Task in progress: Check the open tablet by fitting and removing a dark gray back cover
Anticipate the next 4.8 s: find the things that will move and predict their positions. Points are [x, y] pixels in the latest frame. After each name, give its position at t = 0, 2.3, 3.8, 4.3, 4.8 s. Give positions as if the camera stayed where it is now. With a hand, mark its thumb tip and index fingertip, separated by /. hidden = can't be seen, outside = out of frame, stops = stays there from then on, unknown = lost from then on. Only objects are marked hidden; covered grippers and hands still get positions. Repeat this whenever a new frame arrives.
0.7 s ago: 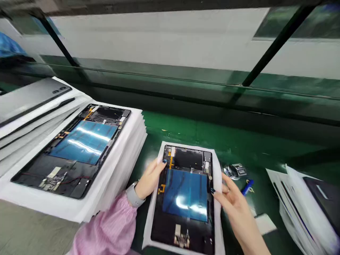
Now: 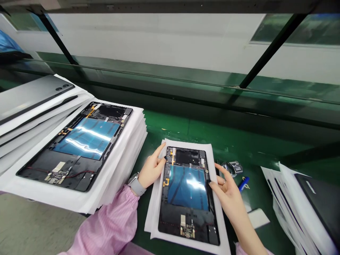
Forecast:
dark gray tablet back cover: [320, 205] [320, 205] outside outside outside
white foam sheet: [311, 207] [311, 207] outside outside [193, 250]
left hand: [165, 159]/[164, 143] [173, 171]/[167, 175] [179, 175]/[170, 179] [170, 166]/[172, 166] unknown
right hand: [209, 178]/[212, 164] outside outside unknown

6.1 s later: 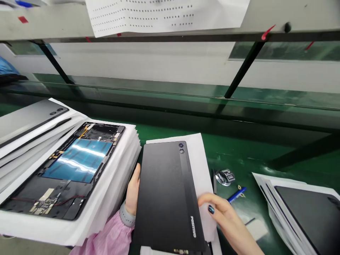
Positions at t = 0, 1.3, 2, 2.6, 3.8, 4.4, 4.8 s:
dark gray tablet back cover: [166, 195] [184, 188] [189, 187] [188, 191] [187, 190] [181, 187] [183, 190]
left hand: [143, 164]/[162, 164] [147, 170]/[159, 168] [149, 163]/[157, 162] [151, 167]/[150, 154] [152, 167]/[163, 166] [153, 169]/[164, 172] [155, 169]/[166, 171]
right hand: [207, 206]/[198, 205] [208, 196]/[204, 191] [210, 194]/[204, 187] [211, 195]/[206, 189] unknown

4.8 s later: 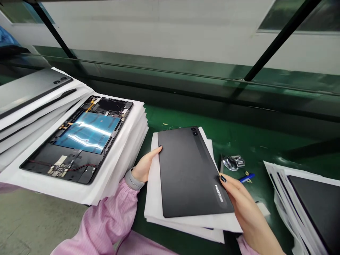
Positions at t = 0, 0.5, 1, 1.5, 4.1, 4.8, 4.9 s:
dark gray tablet back cover: [189, 170] [189, 168] [187, 169] [186, 163] [188, 182] [185, 189] [185, 191]
white foam sheet: [185, 176] [185, 172] [185, 174] [189, 170] [193, 181] [188, 189] [188, 191]
left hand: [163, 148]/[174, 151] [163, 148]/[174, 151] [165, 155]/[172, 157] [162, 153]/[172, 154] [171, 172]/[176, 155] [170, 180]/[178, 167] [171, 180]/[179, 167]

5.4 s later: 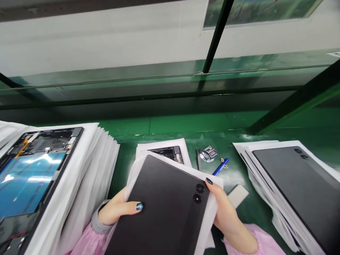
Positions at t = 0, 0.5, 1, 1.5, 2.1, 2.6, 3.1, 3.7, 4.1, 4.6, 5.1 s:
dark gray tablet back cover: [158, 212] [158, 212] [157, 210] [156, 211] [155, 205] [153, 181] [155, 171] [160, 169] [187, 162] [152, 173] [154, 174]
white foam sheet: [161, 211] [162, 211] [161, 209] [159, 210] [157, 203] [149, 185] [148, 183] [147, 185] [151, 186] [149, 182] [152, 181]
left hand: [141, 205]/[152, 187] [140, 207]/[153, 189] [142, 200]/[152, 181] [143, 200]/[152, 185] [138, 182]/[148, 176] [131, 171]/[142, 163] [130, 176]/[142, 171] [131, 178]/[144, 173] [126, 175]/[145, 174] [128, 174]/[143, 170] [131, 176]/[141, 175]
right hand: [203, 177]/[194, 182] [207, 183]/[197, 190] [196, 182]/[192, 177] [200, 176]/[195, 178] [204, 173]/[207, 169] [182, 187]/[185, 191] [185, 198]/[189, 173] [183, 205]/[187, 171] [195, 195]/[185, 184] [177, 200]/[162, 199] [177, 205]/[166, 209]

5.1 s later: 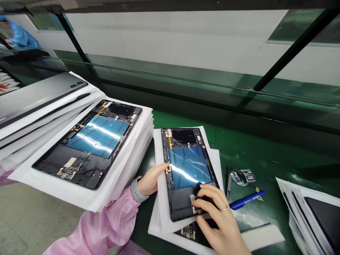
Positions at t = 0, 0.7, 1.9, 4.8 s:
dark gray tablet back cover: [189, 170] [189, 169] [195, 188] [197, 199]
white foam sheet: [187, 176] [187, 175] [194, 193] [197, 199]
left hand: [170, 163]/[175, 166] [169, 160]/[174, 163] [175, 166]/[184, 170] [170, 168]/[181, 164]
right hand: [204, 208]/[195, 206] [205, 212]/[200, 203] [221, 190]/[215, 182] [224, 198]/[217, 187]

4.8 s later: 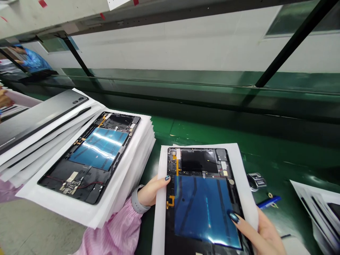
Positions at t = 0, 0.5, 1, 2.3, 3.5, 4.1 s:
dark gray tablet back cover: [202, 209] [200, 210] [200, 213] [195, 203] [197, 198] [197, 198]
white foam sheet: [202, 209] [200, 210] [200, 213] [195, 206] [197, 202] [197, 202]
left hand: [171, 178]/[183, 172] [171, 173]/[183, 172] [172, 174]/[177, 180] [172, 164]/[172, 150] [168, 164]/[170, 160] [169, 168]/[170, 169]
right hand: [231, 208]/[224, 194] [240, 206]/[231, 186] [241, 210]/[232, 185] [225, 200]/[217, 197] [246, 187]/[252, 173] [248, 181]/[247, 172]

